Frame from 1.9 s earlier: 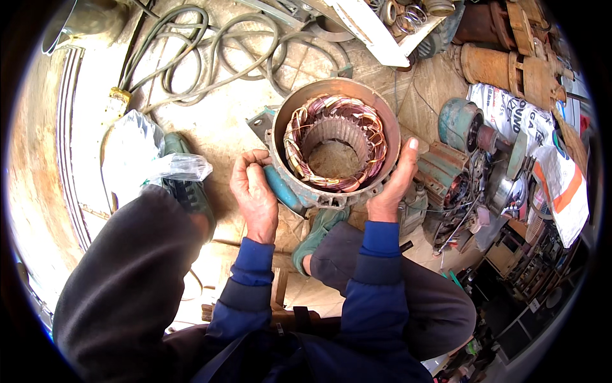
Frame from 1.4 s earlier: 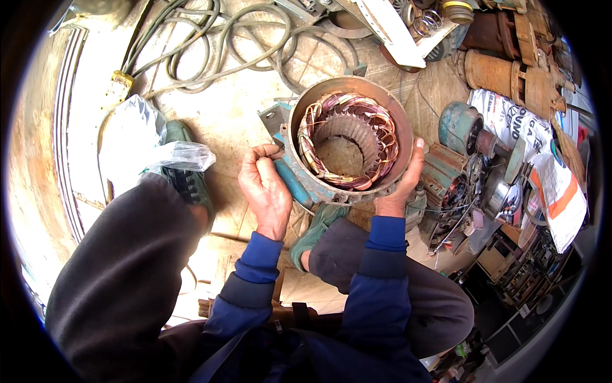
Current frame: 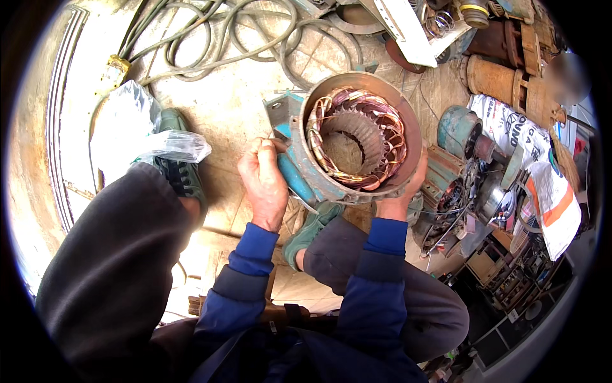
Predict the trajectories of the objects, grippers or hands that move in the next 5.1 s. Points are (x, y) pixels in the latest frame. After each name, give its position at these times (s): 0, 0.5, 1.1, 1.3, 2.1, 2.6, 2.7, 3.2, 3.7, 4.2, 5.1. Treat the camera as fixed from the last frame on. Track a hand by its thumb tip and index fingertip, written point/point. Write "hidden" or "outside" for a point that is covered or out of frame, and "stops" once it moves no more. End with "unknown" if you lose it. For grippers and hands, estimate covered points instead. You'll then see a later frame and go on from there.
teal motor stator housing with copper windings: (351, 144) (354, 155) (355, 146) (355, 153) (363, 151) (365, 149) (365, 149) (367, 149) (370, 151) (372, 152) (373, 154)
left hand: (266, 143)/(281, 152) (265, 162)/(282, 171) (300, 183)/(300, 184) (309, 204)/(303, 196) (324, 209)/(310, 197) (322, 205)/(315, 195) (323, 205)/(316, 195) (331, 207)/(315, 196) (335, 209)/(319, 198) (341, 213)/(322, 202) (340, 211)/(324, 202)

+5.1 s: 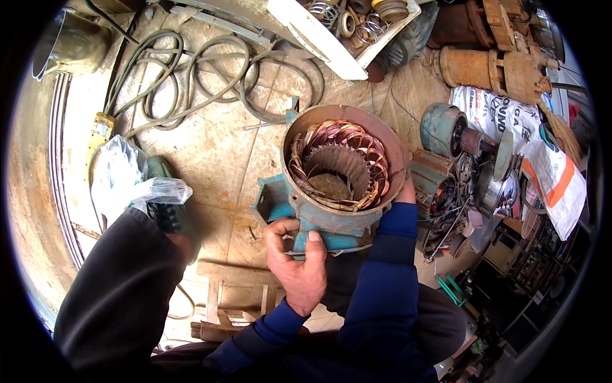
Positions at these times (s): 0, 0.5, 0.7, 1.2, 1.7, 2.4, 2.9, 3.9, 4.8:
teal motor stator housing with copper windings: (339, 174) (319, 176) (304, 181) (287, 177) (293, 180) (296, 193) (284, 185) (282, 178) (282, 169)
left hand: (312, 234)/(297, 228) (266, 219)/(271, 220) (239, 213)/(250, 225) (218, 196)/(228, 208) (230, 201)/(238, 212) (224, 190)/(237, 192) (217, 185)/(232, 187) (215, 182)/(227, 179) (219, 175)/(231, 172)

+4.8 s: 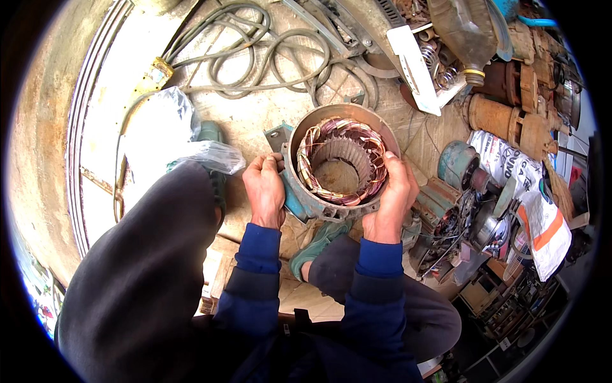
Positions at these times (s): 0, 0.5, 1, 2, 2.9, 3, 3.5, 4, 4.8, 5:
teal motor stator housing with copper windings: (339, 165) (340, 165) (340, 164) (341, 164) (359, 186) (360, 187) (361, 191) (356, 188) (360, 177) (361, 176)
left hand: (270, 156)/(281, 156) (269, 157)/(280, 157) (268, 157)/(281, 157) (271, 157)/(282, 157) (295, 177)/(288, 202) (296, 181)/(290, 204) (301, 191)/(294, 208) (296, 181)/(290, 200) (296, 157)/(294, 180) (295, 158)/(292, 182)
right hand: (393, 153)/(385, 145) (398, 149)/(386, 142) (400, 148)/(387, 144) (406, 150)/(388, 143) (418, 185)/(402, 172) (419, 186)/(401, 173) (420, 196)/(400, 177) (417, 191)/(398, 173) (419, 181)/(400, 165) (420, 180)/(400, 165)

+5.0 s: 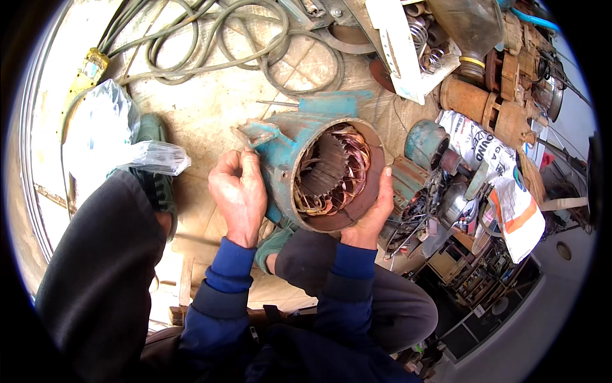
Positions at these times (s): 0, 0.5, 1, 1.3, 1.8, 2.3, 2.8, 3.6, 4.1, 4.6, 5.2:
teal motor stator housing with copper windings: (325, 167) (325, 165) (325, 165) (326, 165) (326, 166) (326, 166) (325, 167) (325, 168) (325, 166) (322, 158) (319, 156)
left hand: (247, 150)/(246, 178) (246, 150)/(245, 178) (246, 150)/(243, 178) (246, 150)/(245, 177) (247, 150)/(246, 178) (246, 152)/(245, 178) (246, 152)/(244, 179) (245, 155)/(245, 179) (245, 150)/(245, 177) (239, 134)/(246, 158) (235, 132)/(244, 152)

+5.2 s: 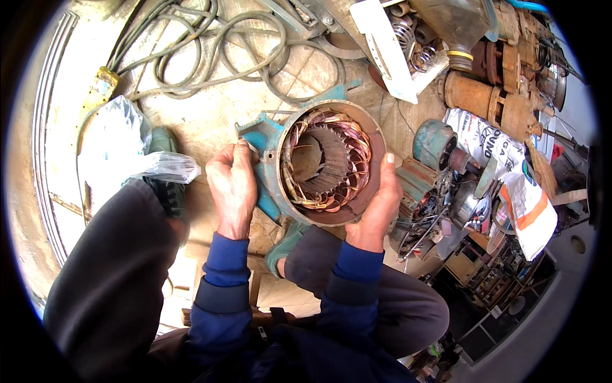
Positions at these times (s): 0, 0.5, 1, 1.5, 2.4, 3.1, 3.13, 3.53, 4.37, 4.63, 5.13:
teal motor stator housing with copper windings: (322, 161) (294, 143) (304, 143) (297, 142) (297, 165) (271, 198) (270, 197) (254, 197) (251, 199) (249, 209) (248, 213)
left hand: (242, 142)/(252, 160) (218, 125)/(227, 129) (231, 115)/(231, 119) (247, 116)/(256, 125) (261, 164)/(268, 158) (246, 182)/(235, 169) (242, 182)/(234, 169) (204, 179)/(214, 167) (196, 170)/(213, 173) (196, 166)/(208, 180) (194, 166)/(205, 189)
right hand: (393, 157)/(373, 147) (374, 135)/(356, 131) (374, 132)/(357, 130) (383, 138)/(354, 134) (338, 176)/(320, 164) (306, 205)/(297, 194) (308, 206)/(298, 195) (319, 195)/(307, 192) (326, 196)/(316, 188) (323, 203)/(326, 184) (319, 211)/(322, 183)

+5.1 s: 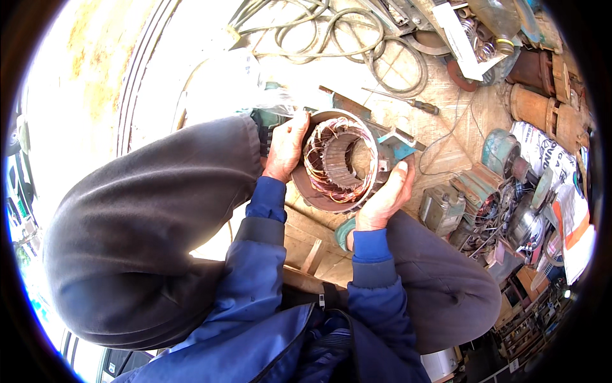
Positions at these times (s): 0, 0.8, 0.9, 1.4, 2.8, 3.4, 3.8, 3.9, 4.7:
left hand: (305, 109)/(307, 133) (304, 110)/(310, 128) (304, 111)/(310, 128) (303, 110)/(311, 127) (305, 111)/(317, 118) stops

